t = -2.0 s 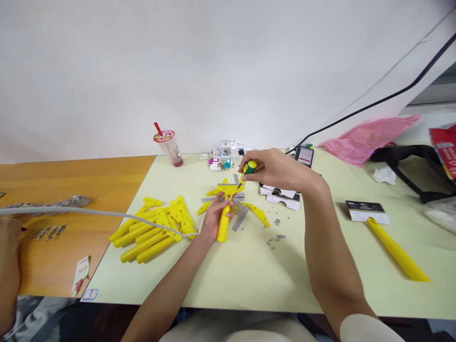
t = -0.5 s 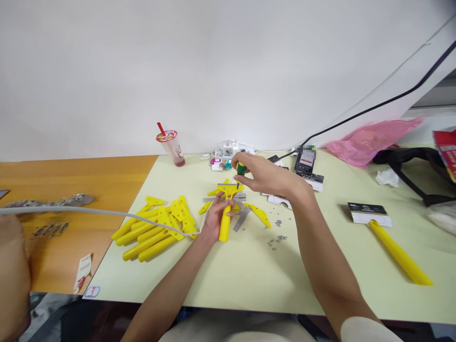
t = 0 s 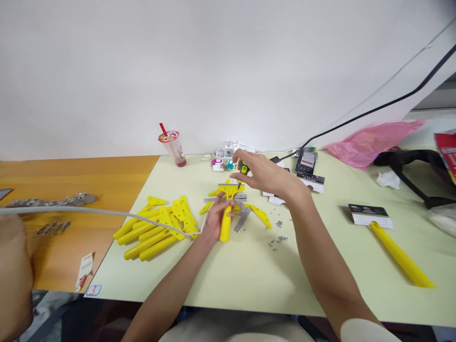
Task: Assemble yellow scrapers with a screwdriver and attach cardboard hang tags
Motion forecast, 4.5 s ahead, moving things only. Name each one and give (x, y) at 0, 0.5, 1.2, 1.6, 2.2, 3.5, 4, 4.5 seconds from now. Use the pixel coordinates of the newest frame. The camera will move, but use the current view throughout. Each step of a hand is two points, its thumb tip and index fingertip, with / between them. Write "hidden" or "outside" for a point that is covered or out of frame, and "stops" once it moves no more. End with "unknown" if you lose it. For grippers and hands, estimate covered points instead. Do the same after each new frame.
green and yellow screwdriver: (244, 170) (240, 171) (240, 172) (238, 169) (227, 183) (249, 181) (241, 179) (255, 157)
yellow scraper with blade: (227, 212) (227, 213) (230, 216) (230, 215) (230, 217) (237, 224) (233, 219) (229, 213)
left hand: (231, 202)/(224, 193) (232, 202)/(223, 194) (236, 204)/(226, 196) (233, 201)/(224, 195) (235, 204)/(224, 196) (245, 221)/(242, 203) (241, 211)/(235, 200) (232, 203)/(225, 194)
right hand: (235, 175)/(235, 168) (239, 177)/(234, 171) (244, 179)/(235, 176) (237, 176)/(233, 167) (225, 191)/(227, 185) (246, 195)/(250, 192) (235, 188)/(246, 186) (262, 127)/(257, 161)

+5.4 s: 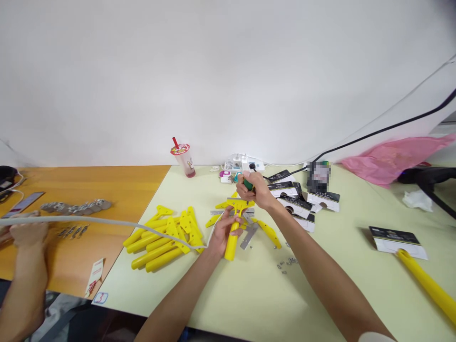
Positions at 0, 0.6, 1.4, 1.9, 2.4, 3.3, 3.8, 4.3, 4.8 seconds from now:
green and yellow screwdriver: (247, 185) (246, 186) (248, 184) (246, 184) (245, 185) (249, 187) (248, 189) (253, 181) (347, 136)
right hand: (242, 172)/(247, 190) (241, 192)/(240, 187) (243, 189)/(239, 187) (241, 192)/(237, 185) (240, 192)/(236, 184) (242, 191)/(245, 192) (243, 196)/(245, 192) (247, 189)/(245, 181) (332, 139)/(354, 113)

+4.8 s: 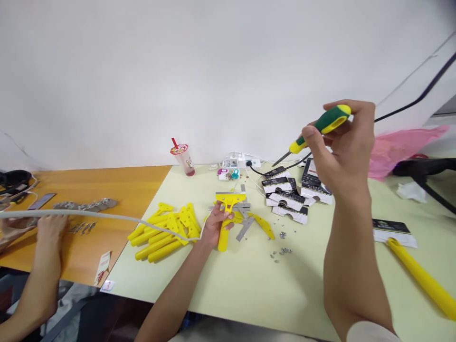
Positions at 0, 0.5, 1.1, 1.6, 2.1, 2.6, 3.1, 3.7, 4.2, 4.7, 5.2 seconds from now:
green and yellow screwdriver: (317, 129) (390, 111) (292, 195) (287, 176) (239, 195) (247, 179) (251, 177) (249, 180) (249, 173) (251, 168) (251, 168)
yellow scraper with blade: (226, 220) (232, 212) (210, 237) (202, 171) (177, 161) (207, 158) (210, 161) (213, 166) (222, 174) (223, 175) (227, 186)
black and white cardboard hang tag: hidden hidden (280, 200) (272, 177) (219, 192) (222, 177) (222, 176) (220, 186) (230, 164) (220, 153) (222, 169)
left hand: (231, 214)/(224, 202) (238, 223)/(239, 220) (218, 236)/(213, 219) (206, 148)/(202, 146) (159, 147)/(163, 137) (203, 142)/(192, 133) (203, 143)/(196, 132) (203, 147)/(203, 129) (218, 155)/(218, 160) (222, 160)/(221, 161) (223, 166)/(226, 169)
right hand: (304, 133)/(323, 109) (361, 120)/(404, 68) (287, 206)/(294, 193) (286, 190)/(285, 171) (246, 197)/(220, 179) (241, 185)/(230, 162) (239, 185)/(231, 159) (248, 185)/(238, 183) (246, 175)/(234, 168) (244, 170)/(235, 164) (238, 171)/(238, 167)

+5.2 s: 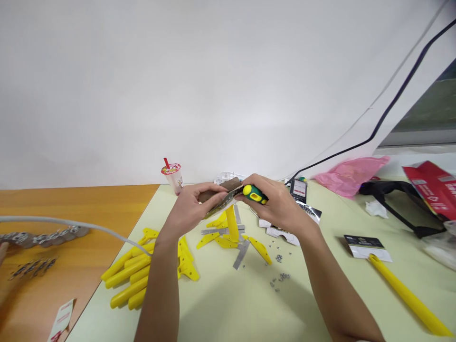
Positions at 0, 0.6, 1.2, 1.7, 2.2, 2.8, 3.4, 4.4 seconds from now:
green and yellow screwdriver: (253, 194) (259, 186) (242, 196) (239, 199) (247, 194) (252, 193) (252, 197) (362, 247)
yellow scraper with blade: (230, 213) (229, 206) (227, 196) (224, 199) (224, 194) (235, 191) (232, 198) (325, 234)
black and white cardboard hang tag: (224, 195) (222, 189) (214, 174) (212, 180) (212, 184) (222, 188) (216, 190) (301, 217)
left hand: (227, 192)/(228, 194) (226, 194)/(221, 175) (215, 181)/(200, 160) (214, 194)/(200, 162) (191, 177)/(189, 159) (208, 188)/(201, 161) (218, 193)/(211, 173) (270, 216)/(276, 212)
right hand: (240, 197)/(241, 192) (241, 190)/(251, 186) (227, 213)/(235, 202) (226, 208)/(228, 206) (224, 209)/(237, 198) (241, 198)/(243, 190) (240, 209)/(243, 198) (342, 255)/(347, 244)

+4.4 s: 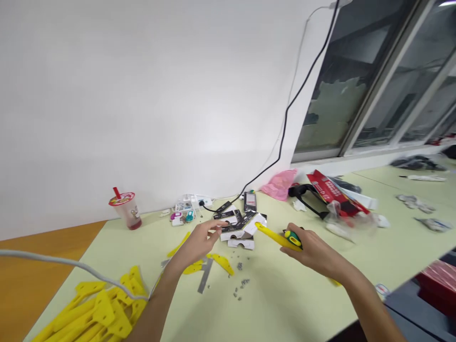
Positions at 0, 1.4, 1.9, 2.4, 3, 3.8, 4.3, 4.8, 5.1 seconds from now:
green and yellow screwdriver: (291, 237) (284, 263) (249, 236) (239, 243) (229, 254) (235, 246) (238, 244) (240, 242) (233, 246)
yellow scraper with blade: (269, 234) (297, 255) stops
black and white cardboard hang tag: (253, 224) (282, 233) stops
yellow scraper handle: outside outside outside (98, 325) (209, 327) (191, 286) (191, 287) (193, 287) (197, 287)
yellow plastic clamp plate: (222, 263) (222, 263) (222, 263) (222, 263) (224, 260) (226, 247) (231, 245) (231, 245) (225, 252)
left hand: (225, 227)/(230, 223) (120, 329)/(121, 314) (88, 320)/(91, 313) (95, 341)/(101, 303) (213, 340)/(216, 298) (197, 257)/(201, 256) (194, 257)/(200, 255) (195, 258)/(201, 252) (200, 258)/(204, 254)
right hand: (280, 247)/(283, 237) (272, 241)/(273, 252) (239, 232)/(240, 228) (231, 243)/(229, 237) (223, 259)/(220, 252) (226, 242)/(226, 240) (230, 242)/(229, 239) (232, 240)/(231, 238) (224, 246)/(224, 244)

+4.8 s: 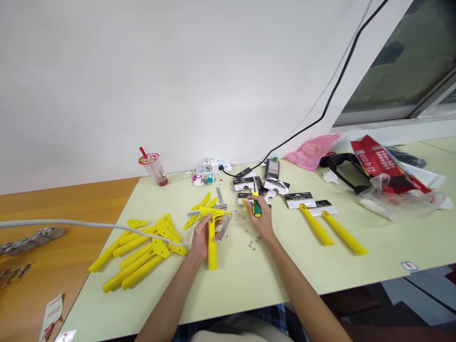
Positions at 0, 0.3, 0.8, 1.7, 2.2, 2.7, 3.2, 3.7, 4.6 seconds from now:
green and yellow screwdriver: (256, 204) (248, 207) (243, 213) (256, 205) (243, 204) (225, 206) (247, 220) (256, 237) (220, 208)
yellow scraper handle: (212, 235) (215, 235) (215, 232) (216, 228) (217, 231) (211, 239) (209, 237) (213, 240) (219, 243)
yellow plastic clamp plate: (247, 206) (240, 212) (238, 212) (245, 208) (232, 208) (215, 216) (221, 216) (226, 219) (231, 220)
right hand: (248, 202)/(247, 201) (239, 206)/(239, 205) (245, 217)/(235, 205) (244, 203)/(248, 202) (234, 202)/(234, 199) (216, 209)/(217, 205) (237, 216)/(236, 210) (247, 231)/(246, 225) (225, 213)/(219, 213)

